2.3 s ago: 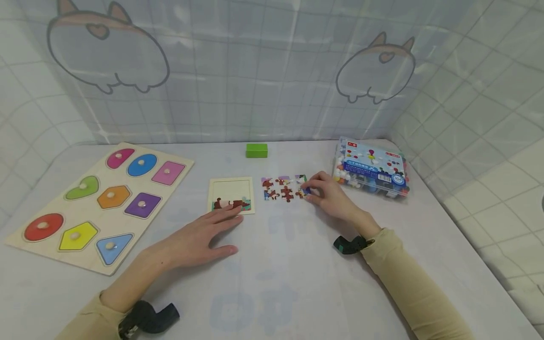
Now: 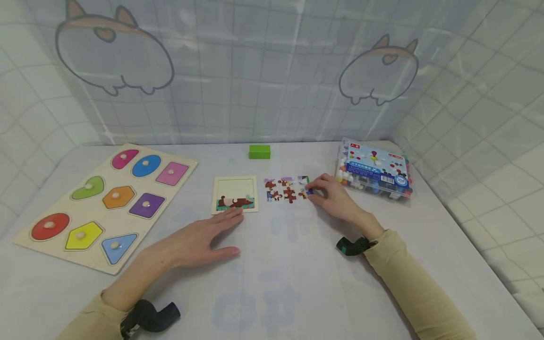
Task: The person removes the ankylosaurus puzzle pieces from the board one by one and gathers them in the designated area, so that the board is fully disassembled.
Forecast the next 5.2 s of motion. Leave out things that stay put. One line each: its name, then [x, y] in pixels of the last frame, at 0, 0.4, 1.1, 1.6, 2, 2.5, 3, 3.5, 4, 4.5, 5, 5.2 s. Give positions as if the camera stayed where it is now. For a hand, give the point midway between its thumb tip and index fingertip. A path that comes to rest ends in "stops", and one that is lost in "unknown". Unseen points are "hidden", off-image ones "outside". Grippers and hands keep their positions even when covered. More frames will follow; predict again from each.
right hand: [300, 194] [301, 190] [248, 188] [219, 194] [217, 196] stops

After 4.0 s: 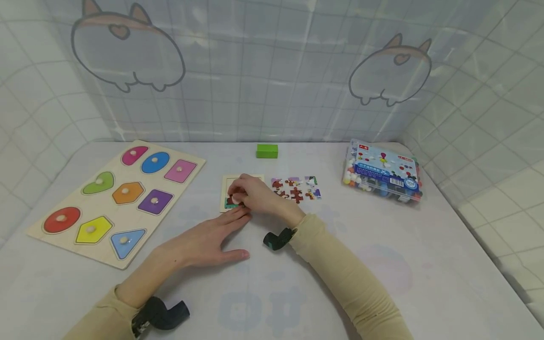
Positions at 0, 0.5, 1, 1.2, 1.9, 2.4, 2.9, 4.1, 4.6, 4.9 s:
brown and green corner jigsaw piece: [230, 201] [230, 201] [230, 201] [230, 201] [230, 200] [235, 191] [266, 192] [284, 209] stops
right hand: [223, 196] [222, 196] [221, 195] [220, 196] [220, 196] [227, 184] [258, 185] [276, 204] stops

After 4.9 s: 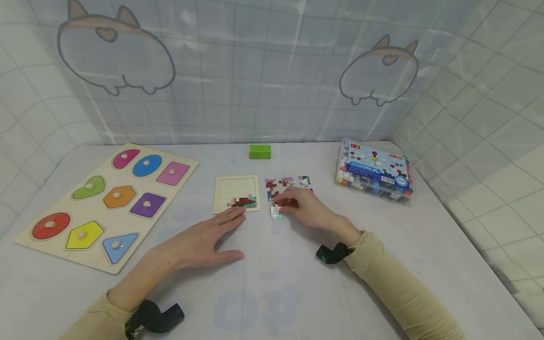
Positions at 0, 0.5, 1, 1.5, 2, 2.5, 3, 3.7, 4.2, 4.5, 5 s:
right hand: [268, 208] [268, 210] [267, 212] [268, 212] [268, 212] [268, 212] [268, 209] [236, 192] [227, 198] stops

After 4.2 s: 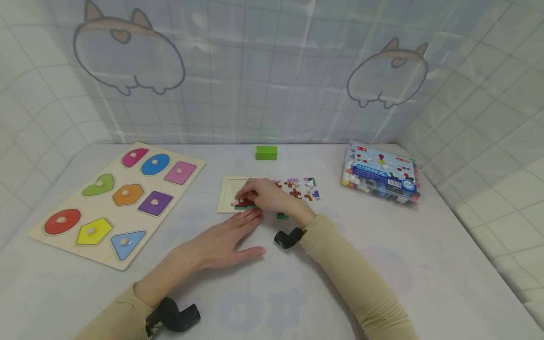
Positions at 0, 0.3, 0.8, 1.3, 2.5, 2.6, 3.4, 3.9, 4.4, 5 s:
brown and pink edge jigsaw piece: [241, 203] [241, 203] [240, 202] [240, 202] [240, 202] [240, 202] [242, 196] [280, 194] [303, 202] [300, 206]
right hand: [233, 198] [233, 198] [232, 199] [230, 199] [229, 199] [229, 199] [233, 190] [272, 189] [299, 198] [298, 205]

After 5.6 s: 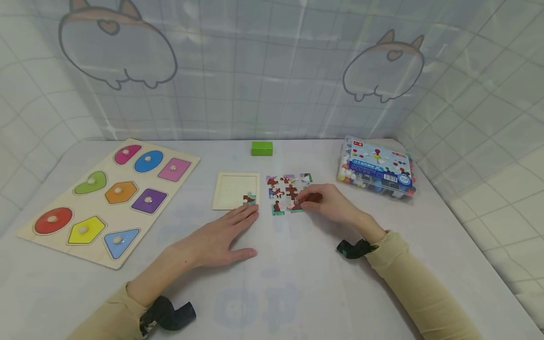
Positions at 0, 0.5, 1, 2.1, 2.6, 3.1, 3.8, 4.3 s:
right hand: [292, 204] [292, 206] [291, 207] [269, 206] [248, 193] [242, 194] [238, 201] [238, 201]

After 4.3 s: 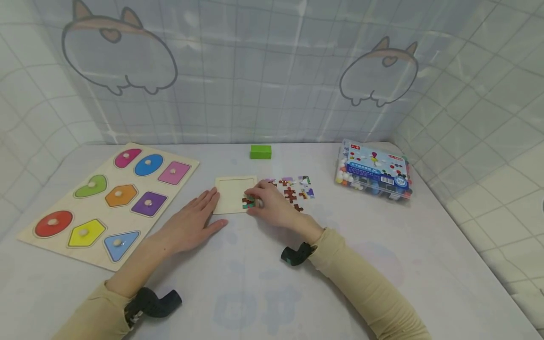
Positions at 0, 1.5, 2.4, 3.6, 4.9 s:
teal and brown corner jigsaw piece: [248, 201] [248, 200] [255, 202] [311, 206] [311, 208]
right hand: [237, 203] [237, 203] [247, 202] [303, 208] [303, 209]

